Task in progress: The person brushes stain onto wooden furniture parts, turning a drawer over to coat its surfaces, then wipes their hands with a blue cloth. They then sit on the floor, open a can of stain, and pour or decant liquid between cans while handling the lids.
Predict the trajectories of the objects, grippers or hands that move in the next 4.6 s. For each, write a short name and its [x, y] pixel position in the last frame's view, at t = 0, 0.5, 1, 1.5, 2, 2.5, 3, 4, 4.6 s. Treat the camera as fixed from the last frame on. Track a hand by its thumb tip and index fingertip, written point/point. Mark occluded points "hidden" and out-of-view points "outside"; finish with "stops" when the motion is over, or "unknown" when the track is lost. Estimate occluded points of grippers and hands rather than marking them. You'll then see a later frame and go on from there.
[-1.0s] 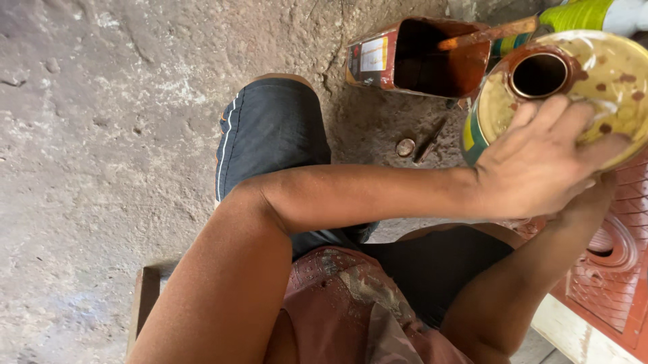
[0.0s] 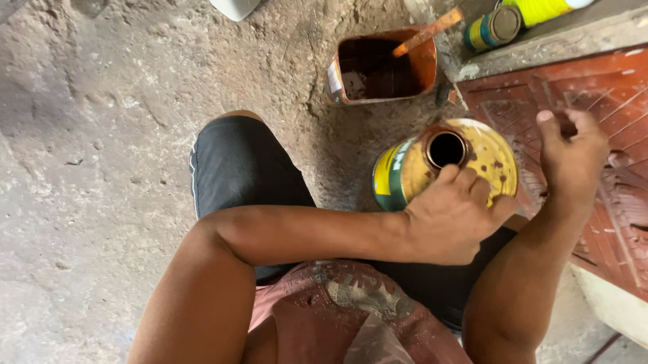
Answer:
round yellow and green stain can: [446, 167] [419, 125] [259, 58] [278, 59] [281, 63] [276, 60] [267, 59] [290, 23] outside
small round metal lid: [407, 154] [407, 154] [407, 154] [380, 124] [340, 79] [276, 7] [268, 30] outside outside
left hand: [474, 231]/[505, 202] [484, 221]/[493, 125] [266, 95]/[241, 4] [272, 100]/[293, 71] [274, 103]/[290, 75] [269, 104]/[284, 72] [267, 100]/[279, 78] [278, 65]/[297, 26] [355, 16]/outside
right hand: [548, 122]/[558, 115] [493, 96]/[501, 98] [422, 123]/[427, 115] [398, 137]/[425, 119] [360, 151]/[371, 124] [278, 22]/outside [276, 55]/[272, 39] [495, 58]/[498, 52] [492, 48]/[506, 48]

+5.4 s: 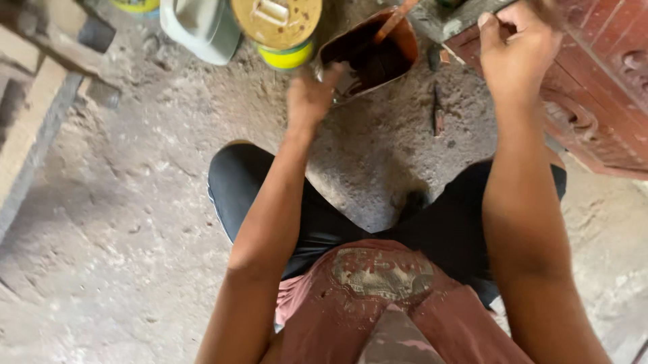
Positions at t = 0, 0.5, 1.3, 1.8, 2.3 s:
cut-open rectangular tin with brush: [368, 55] [372, 42] [371, 5] [339, 17] [339, 17]
thin dark metal hand tool: [436, 111] [435, 94] [415, 79] [356, 48] outside
left hand: [339, 56]/[314, 59] [343, 60]/[329, 60] [350, 18]/[323, 24] [289, 17]/[266, 7] [284, 24]/[262, 6]
right hand: [490, 24]/[501, 27] [417, 114]/[433, 109] [400, 84]/[413, 79] [364, 20]/outside outside

